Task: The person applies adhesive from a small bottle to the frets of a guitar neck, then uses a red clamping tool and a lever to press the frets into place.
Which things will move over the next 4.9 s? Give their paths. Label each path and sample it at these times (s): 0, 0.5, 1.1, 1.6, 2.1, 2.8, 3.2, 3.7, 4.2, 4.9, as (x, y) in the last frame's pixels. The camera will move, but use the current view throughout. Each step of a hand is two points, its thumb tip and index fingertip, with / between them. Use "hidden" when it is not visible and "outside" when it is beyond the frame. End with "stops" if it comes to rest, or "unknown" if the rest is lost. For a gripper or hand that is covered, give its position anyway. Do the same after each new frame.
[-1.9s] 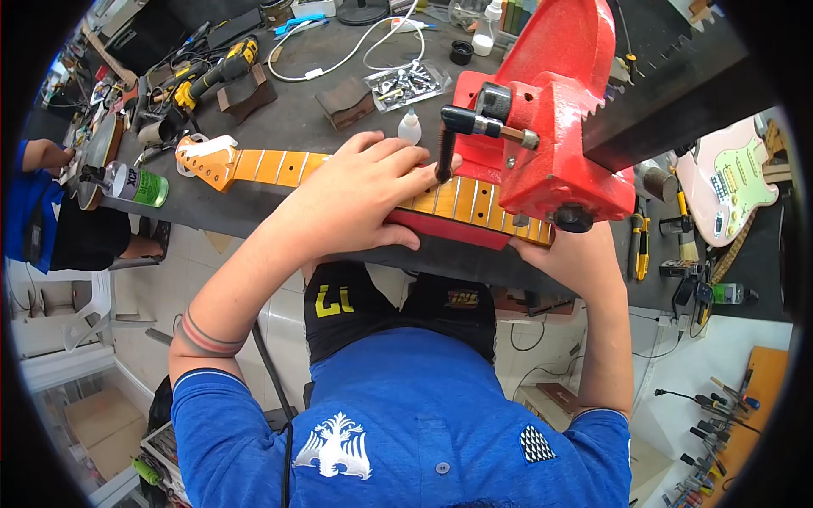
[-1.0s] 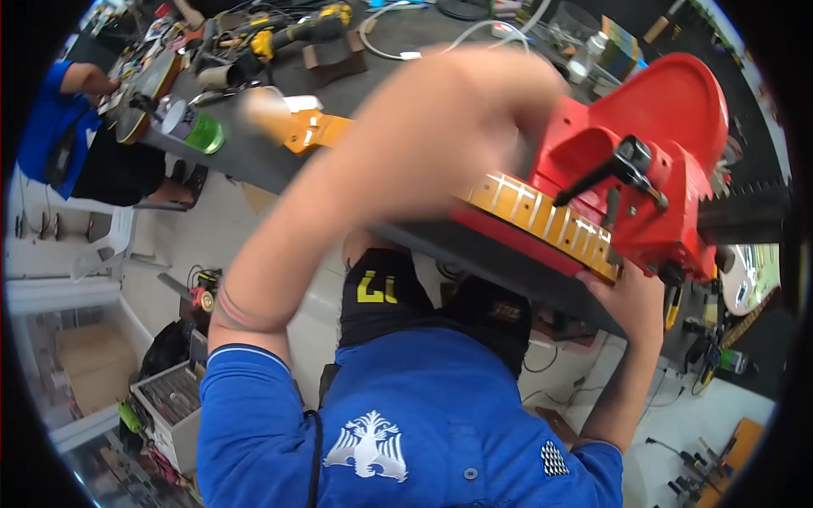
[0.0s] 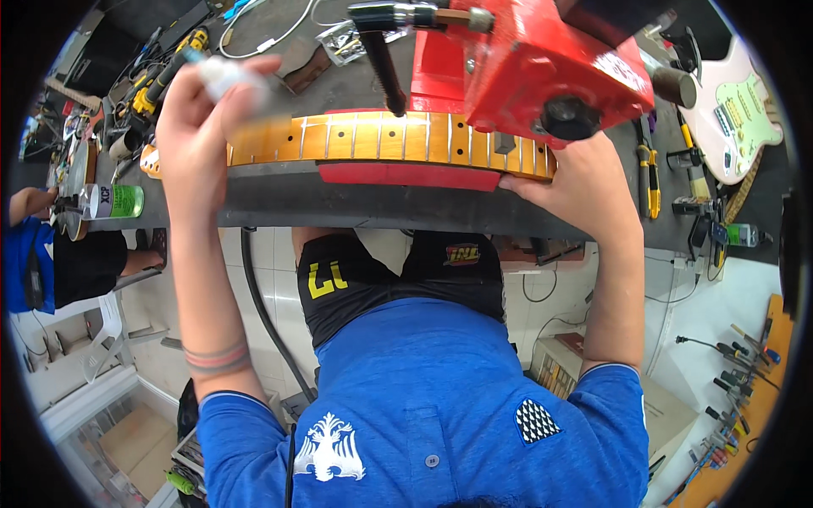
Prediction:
small white glue bottle with blue tip: (226, 79) (366, 184) (411, 174) (418, 178) (421, 180) (424, 182) (424, 184) (422, 185) (424, 186) (425, 192)
maple guitar neck: (356, 136) (370, 135) (376, 129) stops
left hand: (244, 83)/(241, 62) (397, 204)/(363, 161) (436, 188)/(408, 157) (436, 184)/(411, 164) (438, 187)/(413, 166) (440, 187)/(415, 166) (442, 188)/(415, 167) (444, 190)/(417, 168) (444, 191)/(417, 166) (443, 196)/(421, 173)

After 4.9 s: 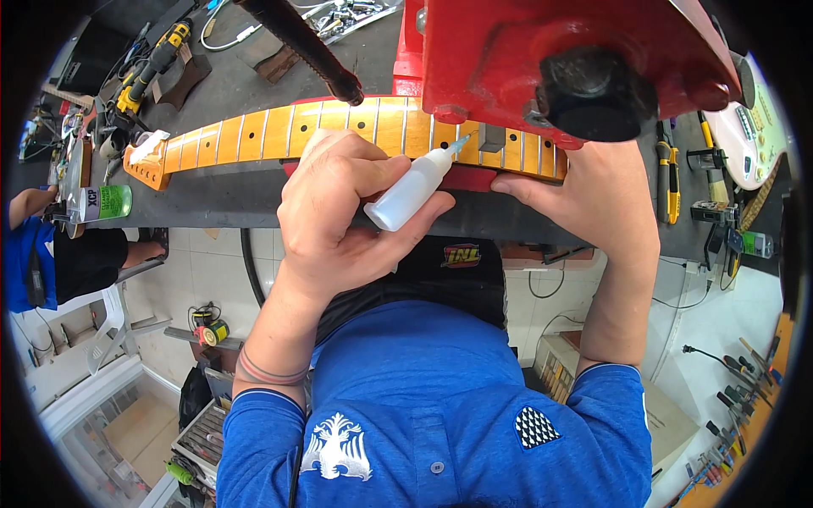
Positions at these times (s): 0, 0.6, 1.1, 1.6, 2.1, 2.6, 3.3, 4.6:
small white glue bottle with blue tip: (412, 189) (408, 192) (408, 193) (393, 198) (409, 191) (409, 192) (111, 154) (213, 90)
maple guitar neck: (356, 118) (353, 120) (348, 122) (349, 122) (350, 122) (350, 123) (342, 133) (373, 134)
left hand: (430, 196)/(400, 170) (438, 202)/(397, 175) (440, 203)/(400, 176) (430, 206)/(381, 182) (439, 198)/(399, 174) (440, 202)/(397, 175) (128, 164)/(120, 123) (332, 186)/(392, 115)

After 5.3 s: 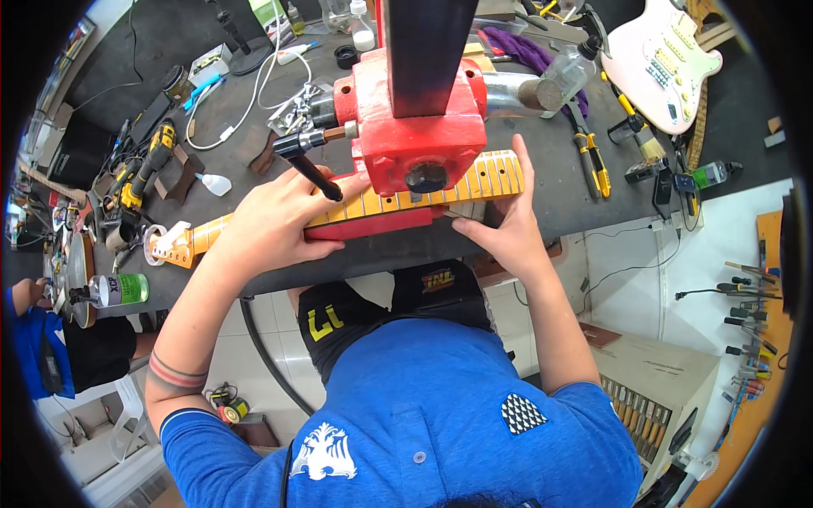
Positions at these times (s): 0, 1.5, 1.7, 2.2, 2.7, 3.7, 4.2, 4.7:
maple guitar neck: (349, 207) (327, 204) (316, 209) (307, 213) (294, 212) stops
steel press lever with brown leather grip: (540, 94) outside hidden (698, 214) (596, 265) (596, 266) (597, 268) (587, 270)
right hand: (459, 223)/(517, 137) outside outside (730, 357)/(741, 205) (593, 356)/(621, 224) (551, 339)/(610, 215) (551, 337)/(613, 216) (546, 327)/(605, 213)

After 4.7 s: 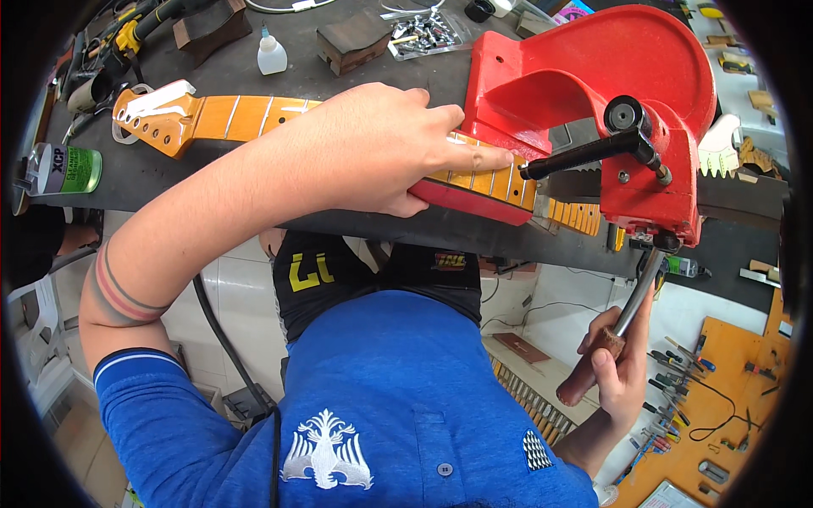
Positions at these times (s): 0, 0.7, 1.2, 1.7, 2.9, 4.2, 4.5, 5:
maple guitar neck: (387, 144) (386, 143) (384, 143) (356, 141) stops
steel press lever with brown leather grip: (628, 315) (605, 302) (602, 289) (604, 292) hidden (612, 269) stops
ratchet wrench with dark wrapped handle: (578, 155) (578, 155) (578, 155) (578, 155) (667, 213) (624, 225) (617, 232) (679, 229)
left hand: (412, 185)/(506, 159) (412, 186)/(507, 160) (409, 187)/(503, 156) (466, 201)/(518, 129) (707, 319)/(691, 291) (640, 372)/(570, 264) (632, 386)/(567, 272) (679, 377)/(649, 277)
right hand: (599, 351)/(647, 278) (580, 295)/(590, 287) (587, 280)/(584, 292) (594, 285)/(584, 297) (586, 253)/(576, 246) (575, 278)/(561, 282) stops

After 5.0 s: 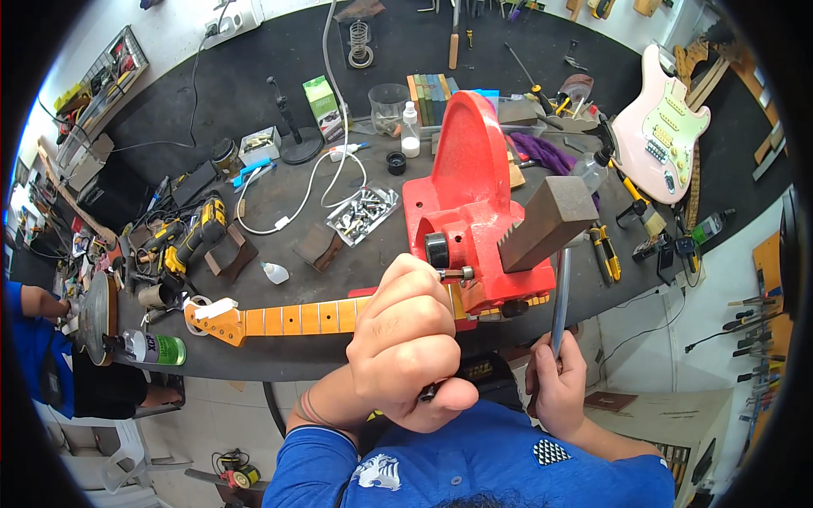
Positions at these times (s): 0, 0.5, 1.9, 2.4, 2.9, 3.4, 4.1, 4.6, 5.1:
ratchet wrench with dark wrapped handle: (419, 330) (425, 328) (415, 302) stops
left hand: (478, 418)/(445, 357) (492, 404)/(457, 341) (376, 400)/(360, 377) (375, 380)/(370, 389) (432, 377)/(433, 363) (408, 378)/(408, 373) (424, 386)/(420, 381) (413, 391)/(409, 387) (420, 387)/(418, 383)
right hand: (540, 346)/(536, 352) (536, 348)/(535, 354) (554, 349)/(513, 365) (417, 410)/(403, 414) (584, 287)/(574, 282) (504, 205)/(505, 194) (499, 190)/(499, 181) (501, 178)/(502, 164) (499, 190)/(499, 179)

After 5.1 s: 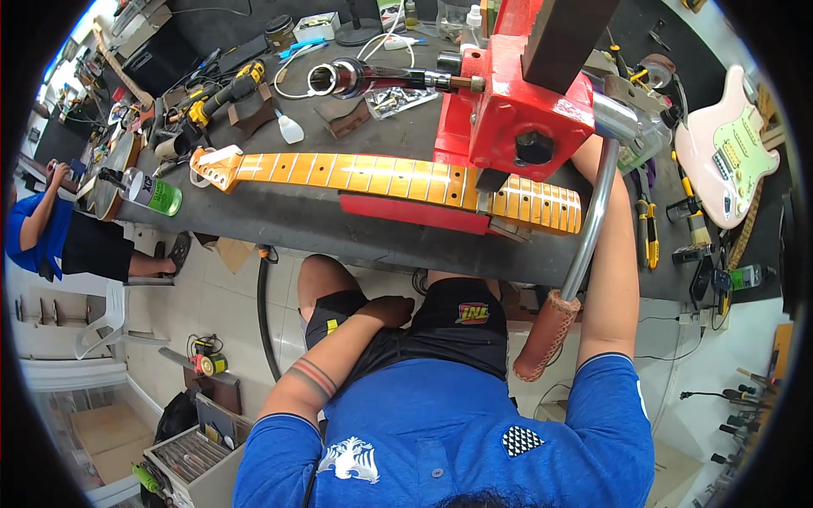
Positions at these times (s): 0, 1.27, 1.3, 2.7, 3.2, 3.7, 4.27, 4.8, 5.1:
right hand: (556, 129)/(559, 119) (560, 119)/(556, 107) (559, 120)/(556, 107) (562, 126)/(559, 110) (568, 126)/(568, 125) (560, 124)/(561, 119) (568, 123)/(563, 115) (575, 130)/(573, 121) (575, 130)/(574, 121)

